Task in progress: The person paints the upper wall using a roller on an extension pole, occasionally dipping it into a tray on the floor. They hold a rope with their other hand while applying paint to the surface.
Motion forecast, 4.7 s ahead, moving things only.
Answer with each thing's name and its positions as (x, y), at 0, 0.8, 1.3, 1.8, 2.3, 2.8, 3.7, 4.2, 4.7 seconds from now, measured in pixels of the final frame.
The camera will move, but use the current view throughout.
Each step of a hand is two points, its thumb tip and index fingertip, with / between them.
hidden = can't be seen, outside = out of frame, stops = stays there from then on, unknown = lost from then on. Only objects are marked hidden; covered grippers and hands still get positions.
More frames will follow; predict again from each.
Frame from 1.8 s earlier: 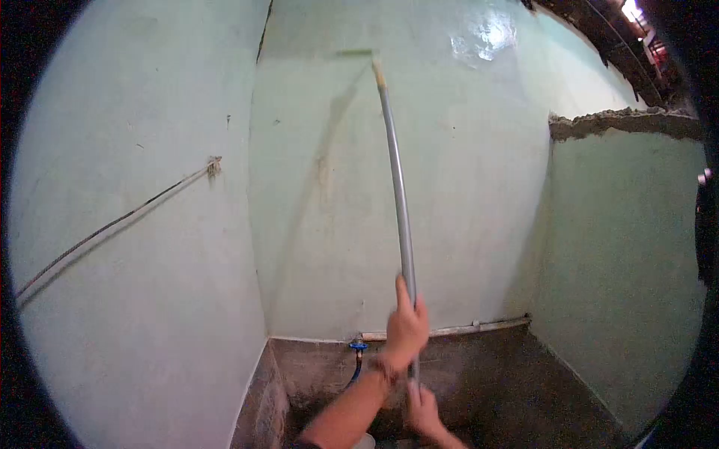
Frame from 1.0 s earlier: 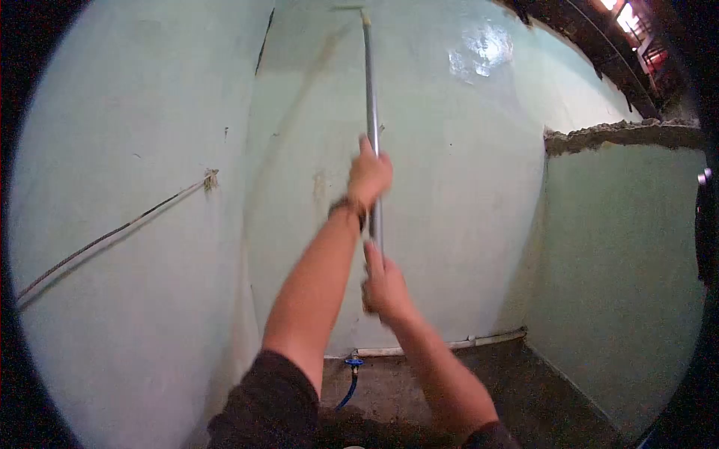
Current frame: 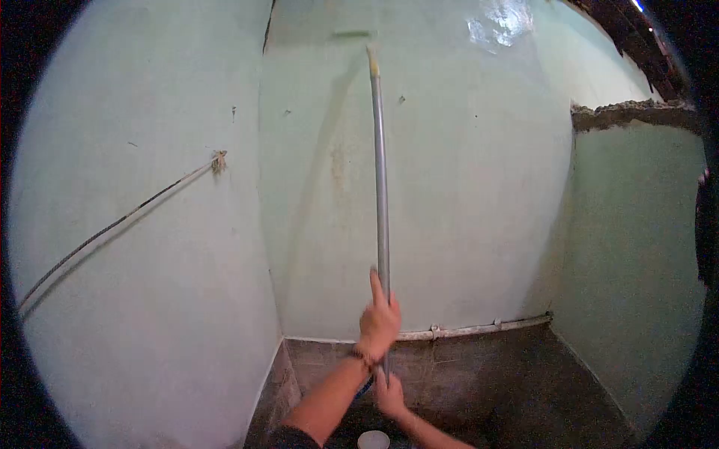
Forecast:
paint roller on gray extension pole: (382, 213) (372, 275) (354, 208) (387, 232) (400, 283) (391, 308) hidden hidden (635, 302)
left hand: (394, 295)/(370, 271) (380, 395)/(358, 373) (351, 284)/(331, 249) (396, 323)/(374, 290) (420, 392)/(397, 372) (414, 413)/(391, 398) unknown
right hand: (379, 372)/(376, 381) (358, 446)/(358, 441) (326, 361)/(325, 366) (383, 393)/(379, 407) (409, 440)/(406, 441) outside unknown

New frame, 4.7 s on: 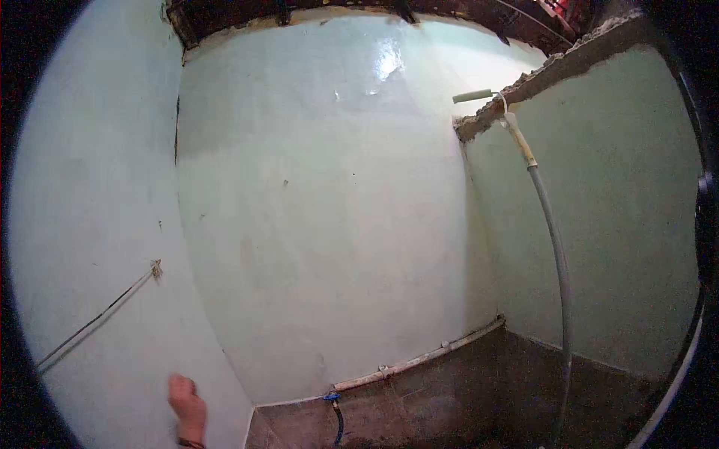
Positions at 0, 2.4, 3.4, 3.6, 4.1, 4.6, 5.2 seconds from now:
paint roller on gray extension pole: (562, 275) (550, 402) hidden hidden hidden hidden hidden
left hand: (190, 392)/(191, 392) (127, 320)/(119, 311) unknown

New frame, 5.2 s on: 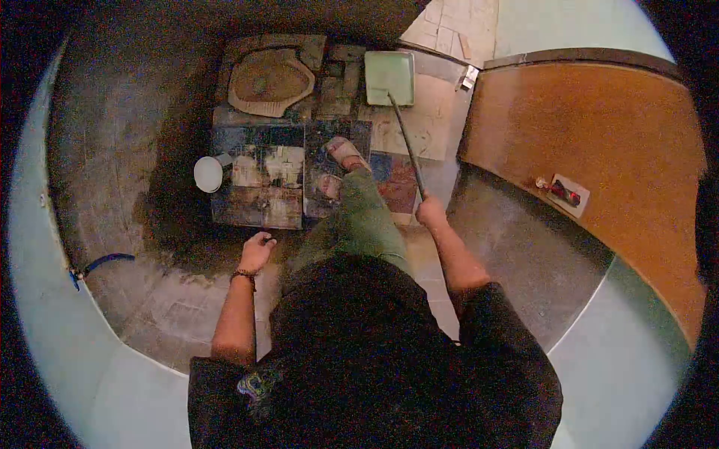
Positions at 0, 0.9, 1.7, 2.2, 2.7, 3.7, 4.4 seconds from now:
paint roller on gray extension pole: (409, 152) (406, 116) (440, 174) (277, 109) hidden hidden hidden
left hand: (274, 240)/(268, 234) (272, 247)/(267, 243) (296, 210)/(288, 205) unknown
right hand: (424, 206)/(426, 196) (414, 164)/(417, 162) (470, 290)/(471, 286) unknown

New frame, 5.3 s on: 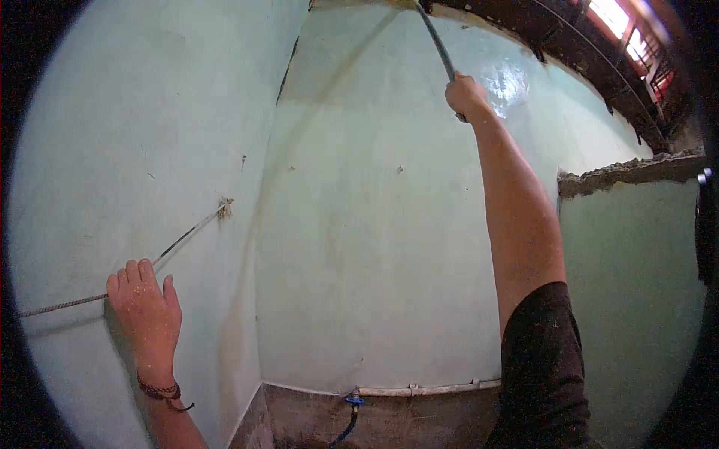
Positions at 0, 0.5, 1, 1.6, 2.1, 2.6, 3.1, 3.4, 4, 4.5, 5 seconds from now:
paint roller on gray extension pole: (440, 51) (441, 65) (440, 63) (434, 66) (432, 64) (436, 94) (428, 95) (419, 73) (385, 50) (397, 46) (403, 42)
left hand: (163, 281)/(144, 267) (162, 282)/(143, 267) (162, 283)/(142, 269) (161, 284)/(142, 266) (159, 283)/(141, 265) (158, 285)/(139, 269) (159, 287)/(140, 267) (162, 289)/(138, 265) (161, 295)/(137, 267) (168, 295)/(142, 267) (169, 297)/(144, 267)
right hand: (455, 87)/(455, 82) (457, 109)/(461, 101) (455, 102)/(456, 93) (452, 113)/(456, 98) (454, 115)/(455, 102) (456, 172)/(461, 145) (444, 175)/(457, 154) (432, 131)/(431, 140) (397, 83)/(396, 97) (405, 70)/(404, 80) (408, 62)/(411, 75)

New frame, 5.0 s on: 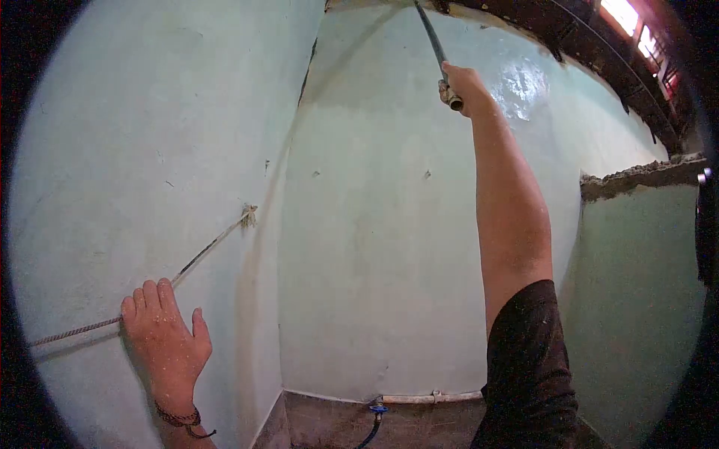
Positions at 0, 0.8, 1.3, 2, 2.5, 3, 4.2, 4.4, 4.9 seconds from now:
paint roller on gray extension pole: (435, 43) (432, 45) (432, 67) (462, 124) (567, 161) (553, 99) (532, 84) (536, 99) (534, 94)
right hand: (441, 64)/(444, 78) (441, 73)/(441, 89) (441, 100)/(441, 116) (462, 195)/(459, 196) (576, 244)/(567, 243) (560, 138)/(556, 132) (543, 119)/(541, 114) (546, 133)/(544, 126) (545, 123)/(544, 117)

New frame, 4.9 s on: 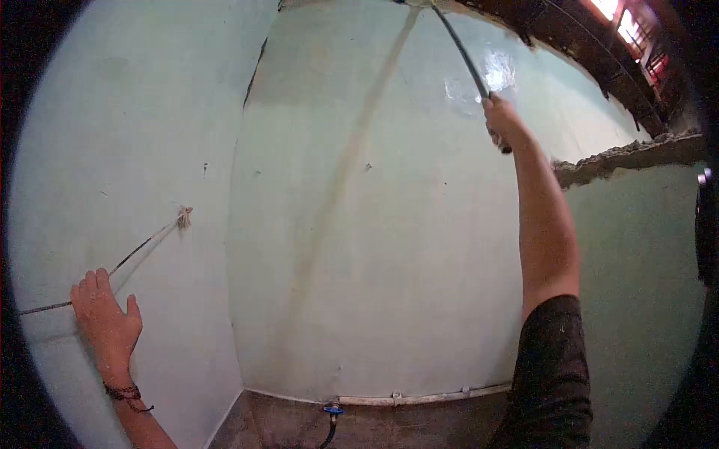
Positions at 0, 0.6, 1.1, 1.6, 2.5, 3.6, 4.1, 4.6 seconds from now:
paint roller on gray extension pole: (471, 66) (477, 96) (483, 57) (497, 73) (495, 69) (512, 71) (517, 76) (512, 88)
right hand: (484, 97)/(487, 92) (494, 150)/(499, 137) (496, 89)/(496, 88) (514, 105)/(512, 113) (510, 105)/(510, 109) (522, 100)/(522, 106) (529, 111)/(530, 117) (522, 123)/(521, 123)

